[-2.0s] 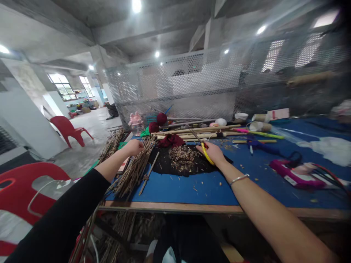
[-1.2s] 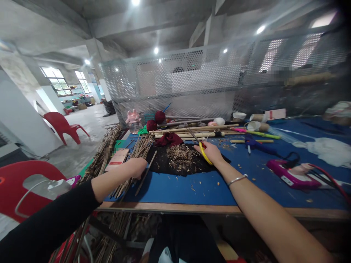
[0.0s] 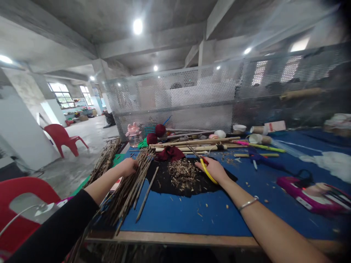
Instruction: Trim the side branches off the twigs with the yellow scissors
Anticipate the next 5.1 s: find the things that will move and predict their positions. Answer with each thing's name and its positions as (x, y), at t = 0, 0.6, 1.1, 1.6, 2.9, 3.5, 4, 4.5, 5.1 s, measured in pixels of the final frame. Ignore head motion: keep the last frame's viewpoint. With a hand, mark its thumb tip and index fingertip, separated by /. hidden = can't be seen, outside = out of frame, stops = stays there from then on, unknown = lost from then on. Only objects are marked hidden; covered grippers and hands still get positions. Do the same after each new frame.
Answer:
yellow-handled scissors: (202, 164) (202, 163) (202, 163) (202, 163) (202, 164) (208, 161) (206, 167) (207, 171) (207, 171)
long thin twig: hidden hidden (140, 155) (139, 158) (121, 97) (166, 133) (174, 140) (179, 151) (187, 152)
left hand: (134, 171)/(138, 168) (144, 171)/(141, 172) (141, 156)/(138, 163) (141, 157)/(140, 161) (134, 111)/(134, 113) (168, 143)/(170, 153) (173, 157)/(168, 149) (176, 159)/(173, 154) (183, 165)/(184, 162)
right hand: (196, 163)/(202, 166) (196, 164)/(201, 165) (196, 163)/(201, 164) (197, 164)/(202, 166) (197, 164)/(202, 166) (203, 161)/(210, 163) (208, 168)/(213, 167) (202, 164)/(207, 160) (183, 144)/(186, 150)

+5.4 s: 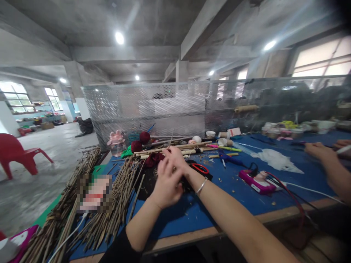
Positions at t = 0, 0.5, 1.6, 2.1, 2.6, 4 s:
short thick twig: (137, 197) (137, 197) hidden hidden (137, 181) (167, 184)
long thin twig: (170, 146) (171, 146) (139, 146) hidden hidden hidden
left hand: (181, 186)/(186, 170) (189, 181)/(198, 170) (143, 151)/(144, 155) (130, 205)/(129, 201) (133, 184)/(128, 184) (167, 165)/(167, 166)
right hand: (163, 149)/(165, 154) (169, 156)/(167, 152) (178, 161)/(174, 166) (180, 161)/(176, 165) (181, 158)/(177, 163) (169, 167)/(172, 162)

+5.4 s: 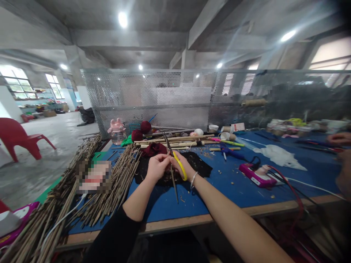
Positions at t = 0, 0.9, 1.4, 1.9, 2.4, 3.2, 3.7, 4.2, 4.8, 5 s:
short thick twig: (173, 178) (171, 176) (171, 175) (170, 176) (169, 174) (167, 174) (167, 173) (162, 174) stops
left hand: (173, 157)/(172, 161) (171, 156)/(171, 158) (171, 157)/(171, 159) (170, 155)/(170, 158) (171, 155)/(171, 156) (168, 154)/(168, 154) (168, 154)/(169, 154) (166, 153)/(166, 153) (167, 155)/(168, 155) (168, 157)/(168, 156)

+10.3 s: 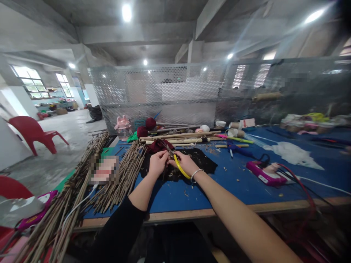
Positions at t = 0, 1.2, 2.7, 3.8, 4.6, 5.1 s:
short thick twig: (164, 167) (167, 160) (167, 160) (164, 155) (167, 155) (167, 156)

